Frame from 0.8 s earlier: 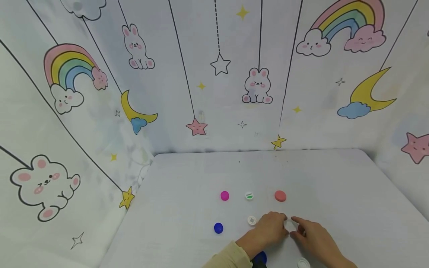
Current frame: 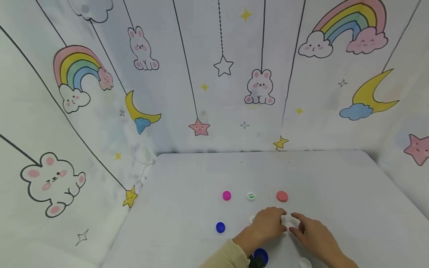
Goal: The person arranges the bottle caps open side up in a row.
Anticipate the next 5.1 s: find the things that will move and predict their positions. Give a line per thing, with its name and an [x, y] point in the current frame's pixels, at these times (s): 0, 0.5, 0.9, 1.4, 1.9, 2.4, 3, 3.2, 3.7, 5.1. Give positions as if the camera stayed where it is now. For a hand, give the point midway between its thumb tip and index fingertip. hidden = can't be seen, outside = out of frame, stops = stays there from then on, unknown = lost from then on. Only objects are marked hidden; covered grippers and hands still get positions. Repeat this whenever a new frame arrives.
left hand: [289, 223] [274, 219] [260, 217] [256, 220] [255, 223] [256, 224] [255, 221] [257, 220] [258, 217] [255, 210]
right hand: [293, 225] [279, 222] [268, 218] [261, 220] [261, 224] [259, 226] [260, 223] [261, 221] [259, 218] [257, 216]

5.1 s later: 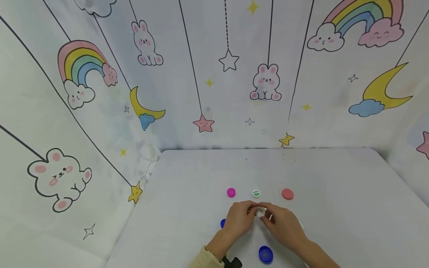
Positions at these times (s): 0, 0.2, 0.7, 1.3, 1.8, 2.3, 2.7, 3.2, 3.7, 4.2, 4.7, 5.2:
small white bottle cap: [261, 211] [262, 211] [262, 213] [261, 218] [261, 219] [263, 221] [262, 221] [261, 221] hidden hidden hidden [262, 223]
left hand: [259, 208] [259, 209] [261, 214] [260, 219] [260, 221] [261, 221] [261, 221] [258, 221] [244, 218] [227, 220] [223, 224] [223, 226]
right hand: [262, 214] [263, 213] [263, 215] [264, 220] [264, 222] [265, 222] [265, 223] [264, 223] [254, 221] [241, 222] [236, 223] [229, 223]

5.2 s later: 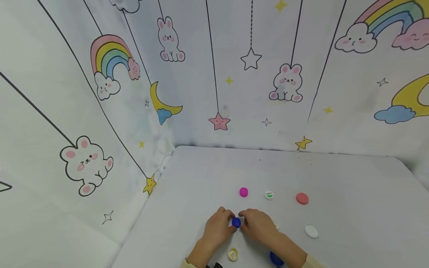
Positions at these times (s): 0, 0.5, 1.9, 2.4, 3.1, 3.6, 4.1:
small blue bottle cap: [236, 222] [236, 221] [238, 212] [237, 214] [238, 212] [237, 215] [237, 220]
left hand: [236, 225] [237, 224] [237, 214] [236, 212] [237, 214] [237, 217] [237, 223]
right hand: [242, 223] [240, 224] [240, 215] [238, 214] [239, 214] [239, 216] [239, 222]

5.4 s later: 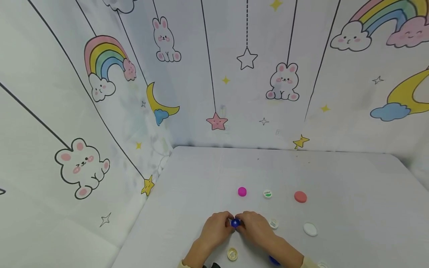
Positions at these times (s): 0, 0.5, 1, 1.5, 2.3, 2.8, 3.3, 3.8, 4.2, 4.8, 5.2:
left hand: [235, 225] [235, 212] [238, 200] [239, 197] [239, 196] [239, 197] [239, 196] [241, 192] [240, 190] [241, 189] [240, 186]
right hand: [237, 225] [243, 218] [249, 200] [245, 193] [246, 196] [244, 196] [244, 195] [243, 192] [243, 191] stops

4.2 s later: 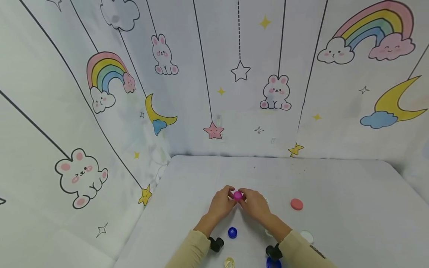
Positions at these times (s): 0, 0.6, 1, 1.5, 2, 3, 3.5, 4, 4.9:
left hand: [237, 196] [237, 195] [236, 193] [236, 195] [237, 198] [236, 204] [236, 204] [235, 204] [250, 199]
right hand: [239, 198] [240, 196] [237, 195] [239, 196] [239, 197] [238, 202] [239, 203] [240, 202] [262, 199]

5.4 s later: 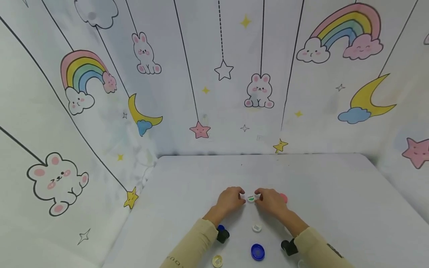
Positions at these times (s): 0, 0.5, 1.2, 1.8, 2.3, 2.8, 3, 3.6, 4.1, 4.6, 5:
left hand: [245, 198] [248, 200] [249, 197] [253, 193] [252, 192] [250, 189] [250, 189] [251, 195] [251, 196] [249, 200] [249, 200]
right hand: [257, 199] [255, 200] [254, 197] [256, 193] [256, 192] [254, 190] [253, 192] [254, 194] [254, 195] [254, 200] [253, 201]

